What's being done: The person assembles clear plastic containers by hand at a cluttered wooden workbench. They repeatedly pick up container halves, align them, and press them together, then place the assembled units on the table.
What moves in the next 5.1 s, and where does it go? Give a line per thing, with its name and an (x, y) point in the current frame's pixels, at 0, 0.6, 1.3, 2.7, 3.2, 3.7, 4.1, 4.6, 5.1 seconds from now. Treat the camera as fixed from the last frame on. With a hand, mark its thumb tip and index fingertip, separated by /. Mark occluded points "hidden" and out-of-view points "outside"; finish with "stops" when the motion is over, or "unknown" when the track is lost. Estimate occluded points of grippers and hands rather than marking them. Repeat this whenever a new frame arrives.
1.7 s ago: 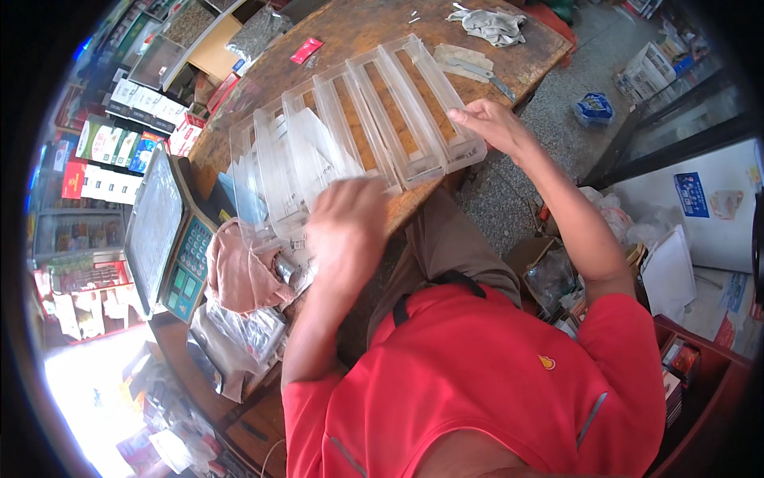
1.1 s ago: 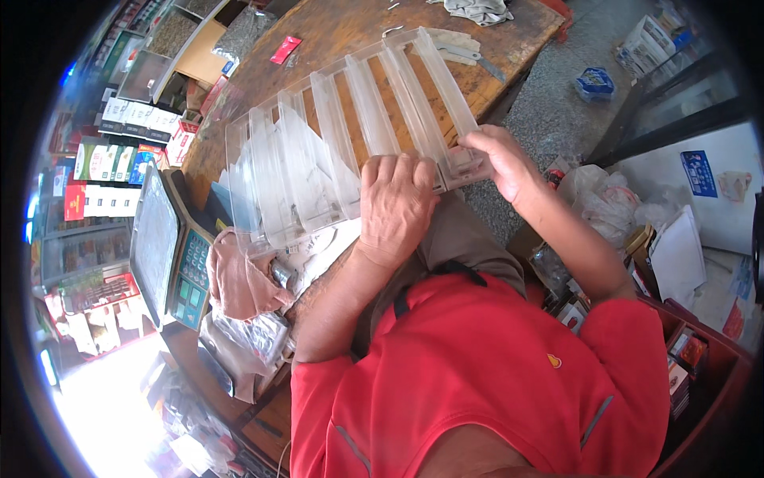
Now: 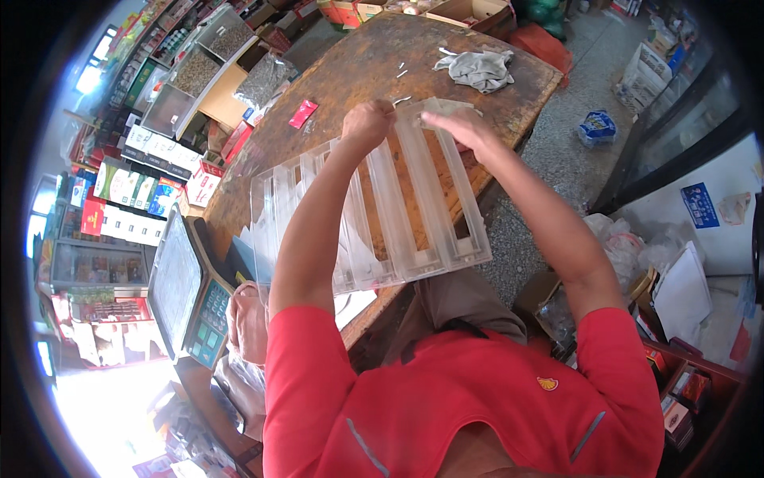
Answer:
clear plastic four-slot tray section: (325, 217) (329, 221) (330, 215) (333, 235) (329, 228) (331, 221) (330, 227) stops
clear plastic two-slot tray section: (432, 191) (438, 197) (428, 185) (439, 205) (437, 200) (442, 197) (443, 203) stops
left hand: (392, 119)/(390, 114) (406, 125)/(407, 122) (389, 110)/(386, 114) (423, 286)/(428, 267) (427, 288)/(435, 265) (398, 124)/(403, 119) (412, 129)/(415, 122) (414, 140)/(419, 124) (413, 137)/(419, 126)
right hand: (421, 119)/(436, 135) (436, 106)/(426, 110) (452, 141)/(442, 151) (476, 239)/(462, 242) (484, 221)/(467, 231) (439, 119)/(451, 126) (437, 104)/(428, 109) (434, 113)/(426, 116) (448, 106)/(439, 112)

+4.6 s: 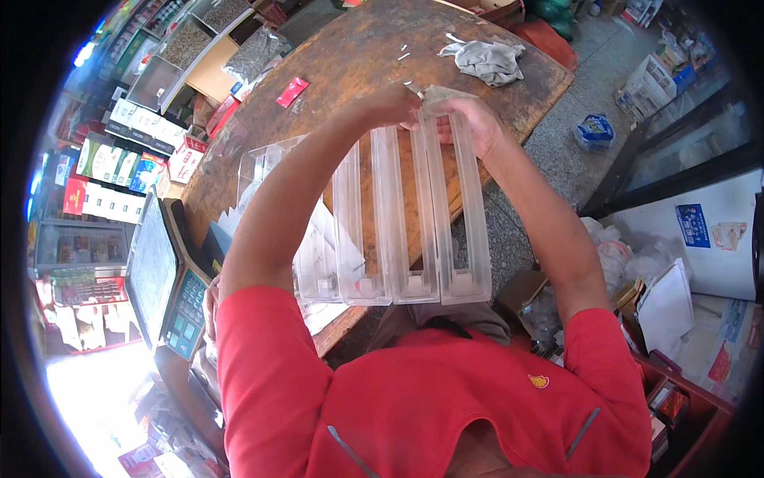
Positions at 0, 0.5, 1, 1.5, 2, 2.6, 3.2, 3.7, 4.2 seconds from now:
clear plastic two-slot tray section: (436, 203) (435, 204) (434, 202) (433, 201) (432, 191) (431, 199) (436, 189) (435, 182) (430, 186)
left hand: (412, 128)/(419, 112) (412, 125)/(419, 114) (420, 237)/(414, 197) (421, 291)/(429, 272) (425, 276)/(424, 273) (459, 333)/(449, 320) (438, 267)/(436, 264) (444, 328)/(447, 314) (426, 268)/(428, 256)
right hand: (439, 102)/(429, 104) (456, 97)/(444, 102) (485, 250)/(465, 246) (473, 243)/(456, 246) (478, 232)/(463, 234) (473, 267)/(467, 251) (479, 251)/(476, 247) (506, 240)/(479, 241) (484, 209)/(469, 219)

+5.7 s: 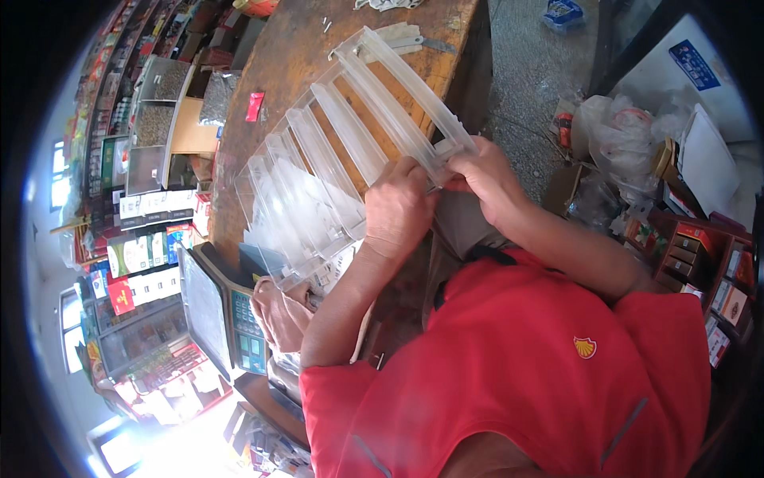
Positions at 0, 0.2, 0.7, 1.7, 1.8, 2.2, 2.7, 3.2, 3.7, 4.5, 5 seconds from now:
clear plastic four-slot tray section: (304, 191) (306, 193) (299, 199) (201, 234) (190, 224) (185, 200) (192, 206) (195, 201) (275, 196) (297, 188) (295, 187)
clear plastic two-slot tray section: (396, 108) (394, 104) (388, 114) (272, 72) (259, 60) (267, 48) (259, 57) (272, 56) (366, 116) (394, 118) (391, 119)
left hand: (432, 195)/(426, 177) (437, 185)/(427, 174) (427, 196)/(415, 157) (294, 104)/(237, 78) (283, 89)/(222, 62) (274, 73)/(235, 41) (279, 78)/(226, 52) (298, 78)/(245, 58) (402, 187)/(380, 146) (438, 240)/(430, 231) (314, 103)/(315, 96)
right hand: (447, 160)/(444, 147) (446, 150)/(441, 146) (470, 175)/(469, 114) (298, 58)/(259, 41) (276, 45)/(251, 28) (274, 42)/(251, 17) (270, 51)/(258, 28) (289, 57)/(273, 41) (442, 184)/(422, 154) (457, 110)/(441, 128) (370, 33)/(373, 13)

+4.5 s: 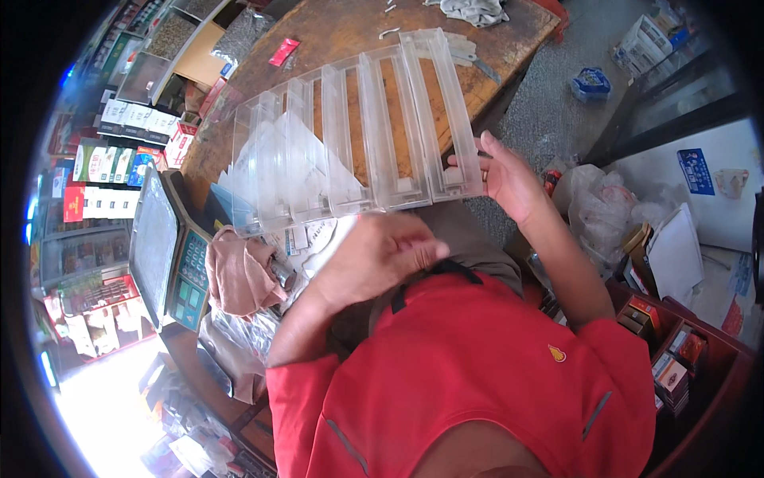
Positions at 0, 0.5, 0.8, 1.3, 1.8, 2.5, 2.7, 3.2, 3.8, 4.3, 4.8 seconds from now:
clear plastic two-slot tray section: (424, 117) (423, 118) (433, 129) (441, 145) (440, 127) (433, 132) (435, 132) (437, 130) (434, 130) (435, 130) (434, 123)
left hand: (436, 241)/(427, 232) (363, 71)/(363, 65) (388, 53)/(391, 47) (396, 42)/(398, 42) (388, 39)/(385, 44) (417, 169)/(418, 126) (420, 177)/(417, 134) (432, 182)/(421, 139) (415, 232)/(429, 183) (379, 217)/(379, 159) (375, 226)/(379, 188)
right hand: (486, 133)/(460, 143) (438, 33)/(448, 17) (421, 39)/(421, 37) (432, 47)/(419, 43) (478, 100)/(474, 101) (475, 135)/(449, 156) (477, 134)/(445, 158) (475, 141)/(446, 155) (479, 197)/(459, 183) (476, 203)/(459, 203) (447, 192)/(440, 184)

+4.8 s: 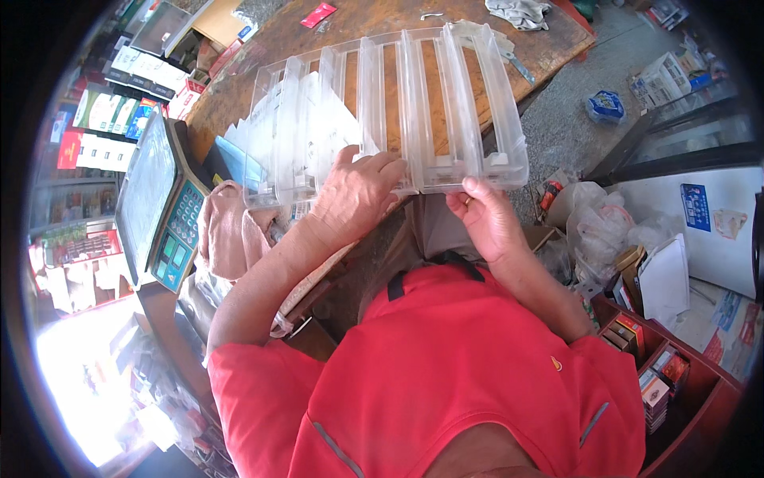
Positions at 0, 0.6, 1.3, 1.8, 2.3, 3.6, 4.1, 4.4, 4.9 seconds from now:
clear plastic four-slot tray section: (328, 117) (335, 115) (339, 117) (336, 124) (337, 122) (334, 148) (324, 165) (345, 187) (338, 150)
clear plastic two-slot tray section: (466, 110) (469, 113) (470, 109) (464, 122) (474, 135) (506, 193) (491, 265) (557, 176) (565, 50)
left hand: (391, 201)/(403, 164) (402, 195)/(402, 178) (376, 67)/(371, 57) (393, 36)/(395, 35) (399, 35)/(405, 35) (465, 87)/(466, 78) (446, 77)/(443, 72) (430, 78)/(419, 73) (381, 48)/(368, 50)
right hand: (472, 179)/(463, 170) (451, 177)/(448, 171) (517, 175)/(513, 167) (434, 36)/(429, 36) (441, 39)/(440, 46) (496, 108)/(498, 98) (514, 133)/(499, 114) (550, 80)/(548, 76) (612, 15)/(609, 19)

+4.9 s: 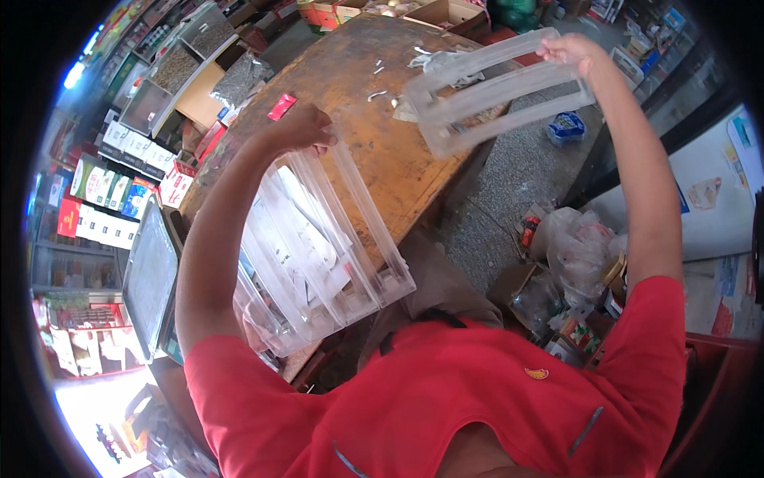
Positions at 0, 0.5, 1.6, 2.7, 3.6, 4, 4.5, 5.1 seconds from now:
clear plastic four-slot tray section: (308, 245) (302, 237) (291, 220) stops
clear plastic two-slot tray section: (499, 93) (423, 84) (473, 248) (455, 253) (473, 270) (470, 277) (481, 270) (510, 189)
left hand: (332, 142)/(321, 145) (290, 145)/(290, 146) (443, 260)/(436, 244) (442, 242)/(407, 196) (455, 322)/(446, 293) (452, 329)/(438, 300) (469, 292)/(467, 292) (472, 255)/(456, 217)
right hand: (534, 41)/(533, 46) (472, 55)/(471, 57) (507, 230)/(496, 194) (464, 299)/(459, 287) (485, 308)/(478, 307) (485, 318)/(478, 315) (523, 297)/(508, 288) (554, 237)/(540, 213)

